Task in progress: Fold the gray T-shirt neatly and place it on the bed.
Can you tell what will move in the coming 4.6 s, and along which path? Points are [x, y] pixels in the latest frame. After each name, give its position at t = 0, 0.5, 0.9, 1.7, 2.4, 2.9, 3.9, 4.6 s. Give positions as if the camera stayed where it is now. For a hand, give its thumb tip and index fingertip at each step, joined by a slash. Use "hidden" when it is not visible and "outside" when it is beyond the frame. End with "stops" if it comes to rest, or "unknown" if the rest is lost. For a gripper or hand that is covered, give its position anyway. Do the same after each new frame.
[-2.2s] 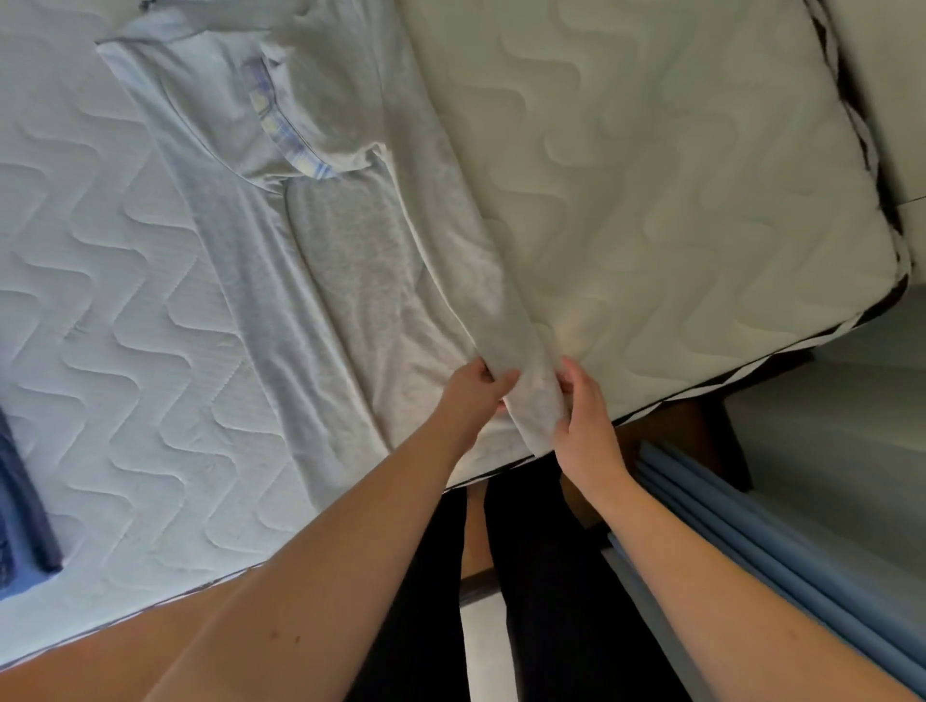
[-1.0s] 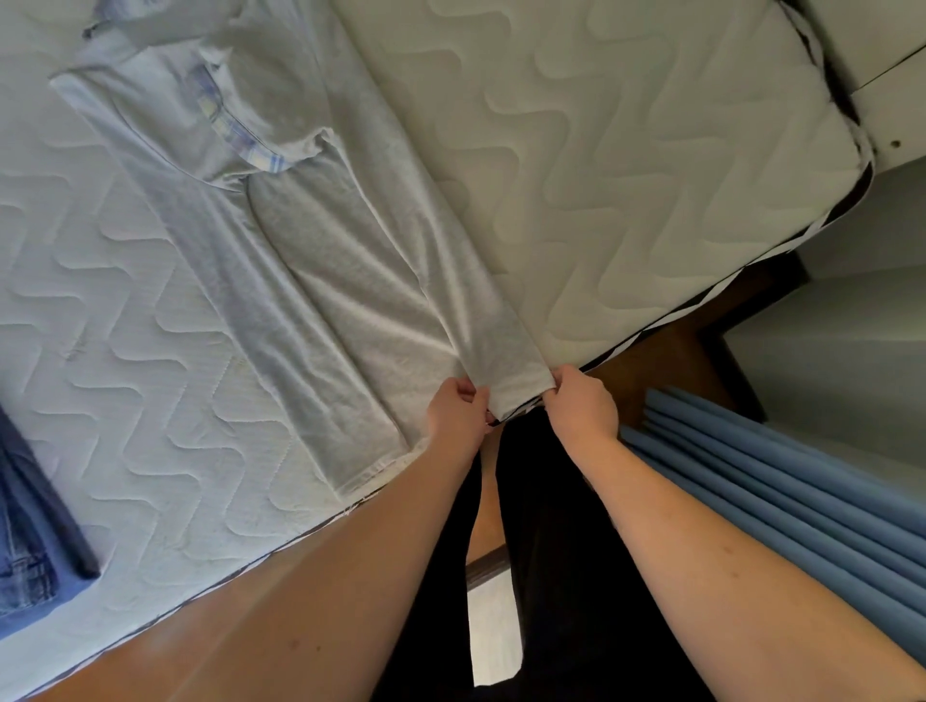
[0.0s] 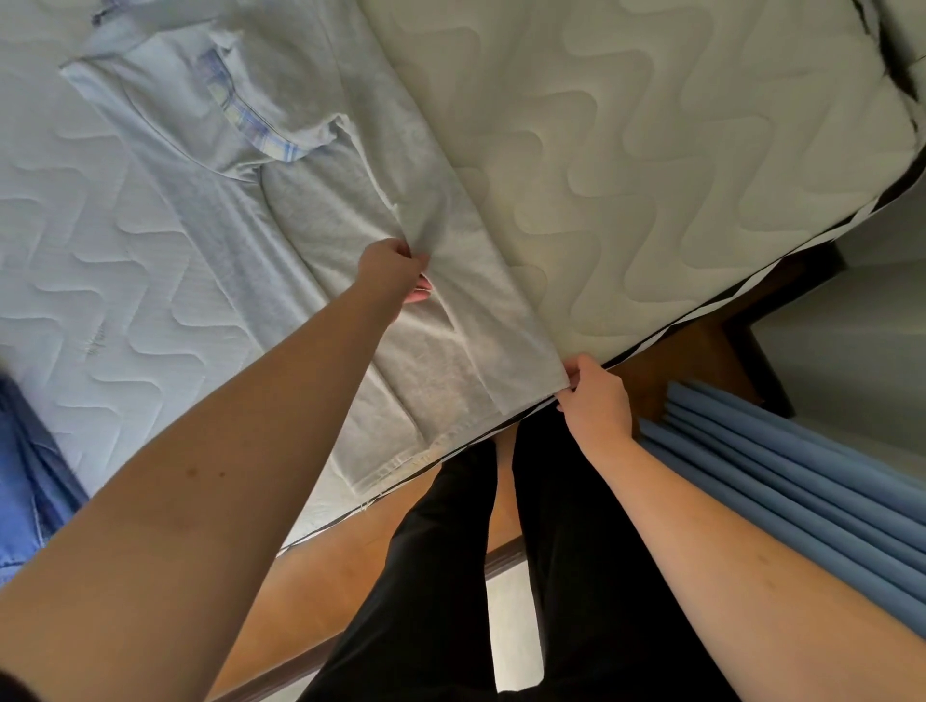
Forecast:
gray T-shirt with plaid collar: [333, 220] [332, 222] [329, 219] [314, 198] [305, 178] [318, 185] [317, 157] [317, 184]
left hand: [424, 258]/[423, 259] [491, 355]/[479, 339] [475, 345]/[459, 373] [243, 111]/[235, 117] [182, 30]/[165, 23] outside [322, 85]/[313, 111] [412, 210]/[401, 206]
right hand: [559, 381]/[560, 376] [557, 385]/[562, 378] [559, 388]/[570, 367] [382, 188]/[380, 167] [317, 120]/[343, 137] [360, 85]/[376, 58] [404, 112]/[432, 136] [469, 217]/[488, 233]

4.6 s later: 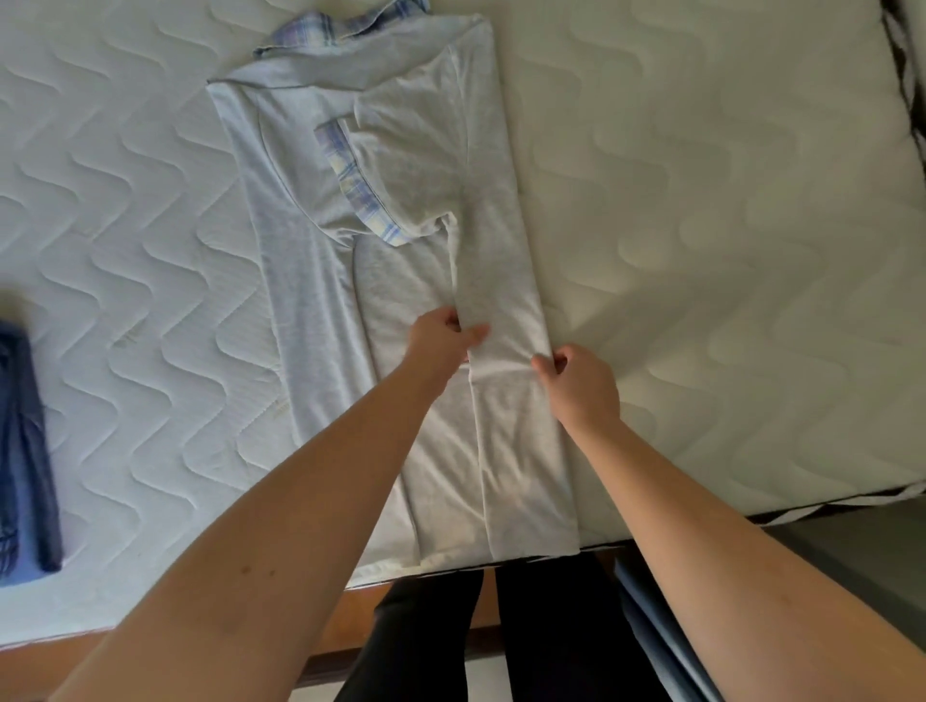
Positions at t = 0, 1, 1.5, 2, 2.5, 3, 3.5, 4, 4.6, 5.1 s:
gray T-shirt with plaid collar: [408, 275] [399, 290] [405, 296] [400, 293] [387, 294] [381, 307] [388, 302] [385, 300] [388, 292] [398, 306]
left hand: [488, 330]/[479, 321] [514, 529]/[507, 509] [507, 538]/[505, 540] [442, 449]/[438, 466] [320, 476]/[308, 476] [316, 553]/[335, 554] [330, 550]/[333, 563] [305, 429]/[301, 441] [291, 409]/[282, 408] [251, 174]/[252, 180]
right hand: [540, 355]/[552, 377] [551, 515]/[555, 509] [559, 537]/[570, 552] [518, 432]/[526, 435] [385, 468]/[397, 485] [366, 552]/[371, 547] [387, 555]/[397, 567] [366, 416]/[384, 440] [366, 343]/[383, 345] [345, 253]/[360, 278]

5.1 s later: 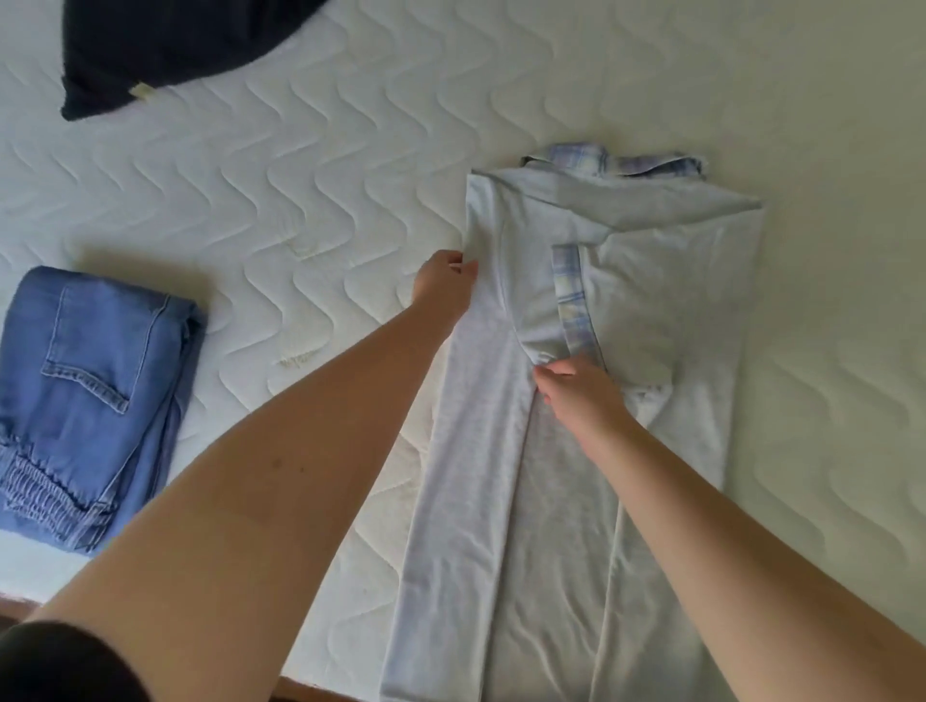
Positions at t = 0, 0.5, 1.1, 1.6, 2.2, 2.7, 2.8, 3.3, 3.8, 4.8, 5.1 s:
gray T-shirt with plaid collar: [572, 441] [583, 419] [588, 411] [585, 405] [591, 406] [589, 418] [587, 419] [595, 432] [595, 432] [583, 480] [581, 488]
left hand: [473, 258]/[466, 259] [490, 177]/[484, 187] [495, 151]/[486, 149] [598, 265]/[579, 256] [620, 226]/[589, 236] [568, 276]/[560, 288] [575, 283]/[555, 306] [604, 404]/[613, 349] [572, 522]/[570, 465] [382, 695]/[423, 669] outside/[426, 692]
right hand: [537, 369]/[540, 396] [552, 243]/[549, 233] [567, 216]/[577, 209] [617, 328]/[627, 309] [636, 367]/[646, 333] [599, 387]/[620, 339] [590, 397]/[613, 340] [629, 471]/[648, 425] [599, 576]/[626, 526] outside outside

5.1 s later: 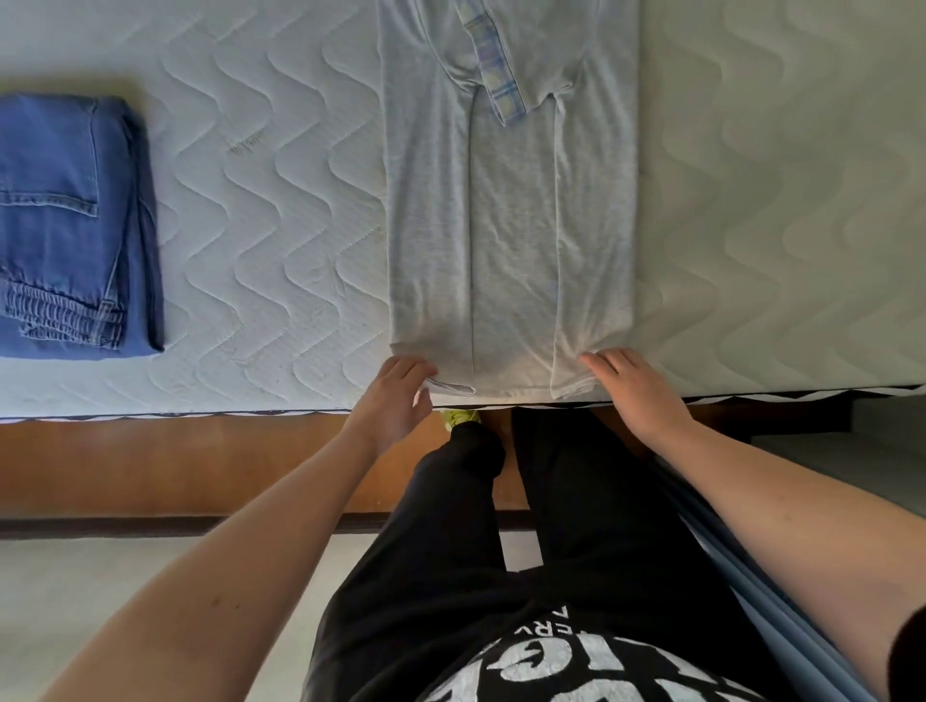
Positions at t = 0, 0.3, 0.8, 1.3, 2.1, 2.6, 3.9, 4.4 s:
gray T-shirt with plaid collar: [512, 140] [514, 138] [515, 187] [534, 397] [506, 234] [513, 200] [510, 187] outside
left hand: [418, 395]/[430, 374] [400, 394]/[420, 375] [402, 434]/[414, 415] [426, 570]/[441, 536] [394, 281]/[433, 280] [409, 102]/[434, 100] [444, 110]/[443, 98] outside
right hand: [626, 396]/[589, 355] [628, 391]/[599, 354] [659, 425]/[630, 407] [701, 596]/[701, 584] [683, 311]/[647, 286] [621, 96]/[597, 91] [565, 100]/[572, 79] outside

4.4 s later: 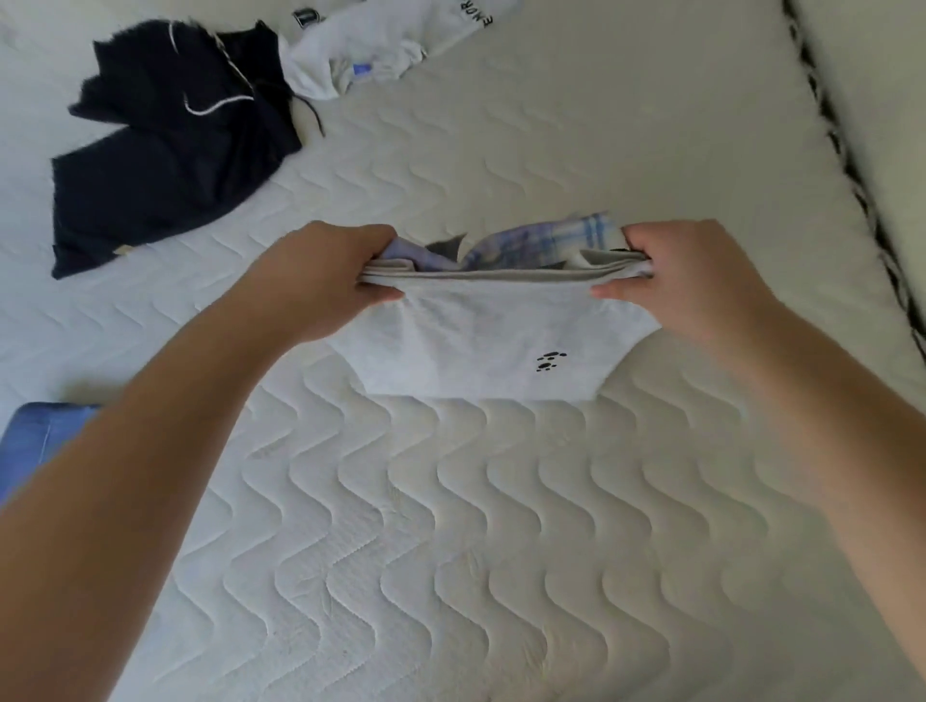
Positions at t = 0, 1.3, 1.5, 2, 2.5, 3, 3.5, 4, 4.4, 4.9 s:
gray T-shirt with plaid collar: [492, 318] [501, 453] [500, 453] [498, 449] [498, 446] [498, 441] [499, 442] stops
left hand: [401, 288]/[416, 268] [478, 549]/[486, 522] [492, 537]/[494, 525] [482, 503]/[477, 515] [487, 463]/[483, 480] [491, 473]/[481, 467] [542, 532]/[536, 506] [538, 488]/[536, 471] [530, 581]/[532, 560] [512, 578]/[534, 557]
right hand: [589, 291]/[621, 277] [533, 564]/[528, 509] [550, 561]/[535, 506] [540, 538]/[547, 531] [526, 525]/[523, 529] [540, 571]/[550, 536] [567, 523]/[569, 530] [607, 532]/[613, 530] [573, 558]/[576, 583] [602, 539]/[594, 563]

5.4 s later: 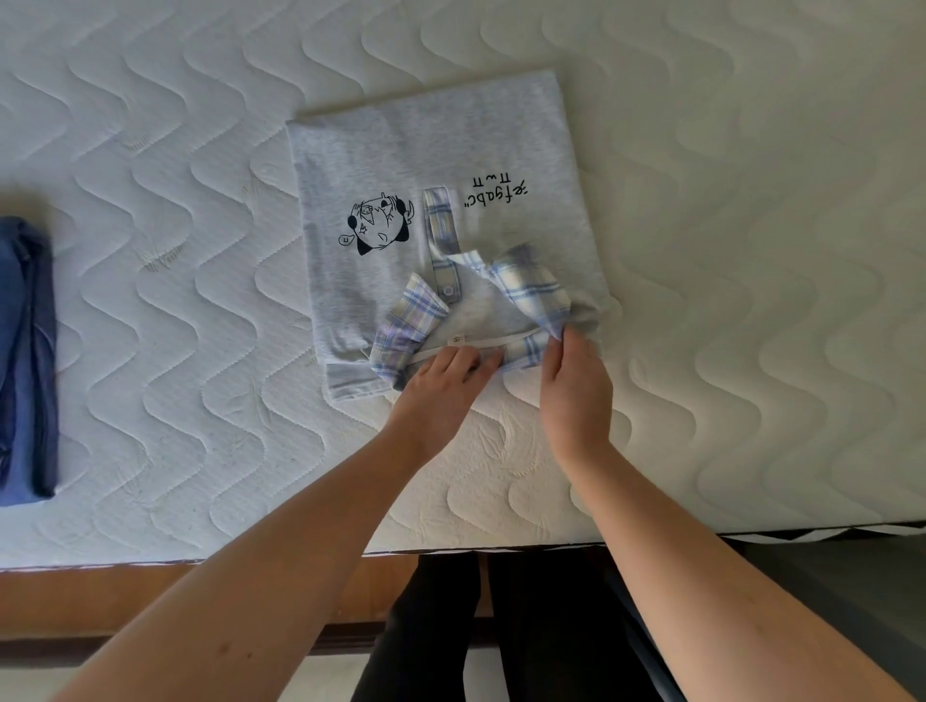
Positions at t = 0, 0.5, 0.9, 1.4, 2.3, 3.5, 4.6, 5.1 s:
gray T-shirt with plaid collar: [443, 232] [443, 230] [442, 231] [440, 230] [444, 229] [444, 235] outside outside
left hand: [456, 391]/[494, 349] [490, 294]/[494, 307] [493, 297]/[477, 304] [399, 290]/[399, 277] [417, 370]/[385, 355] [345, 318]/[346, 325] outside unknown
right hand: [558, 341]/[558, 341] [529, 354]/[564, 329] [517, 346]/[538, 357] [503, 326]/[516, 306] [424, 306]/[445, 302] [560, 280]/[573, 298] outside unknown

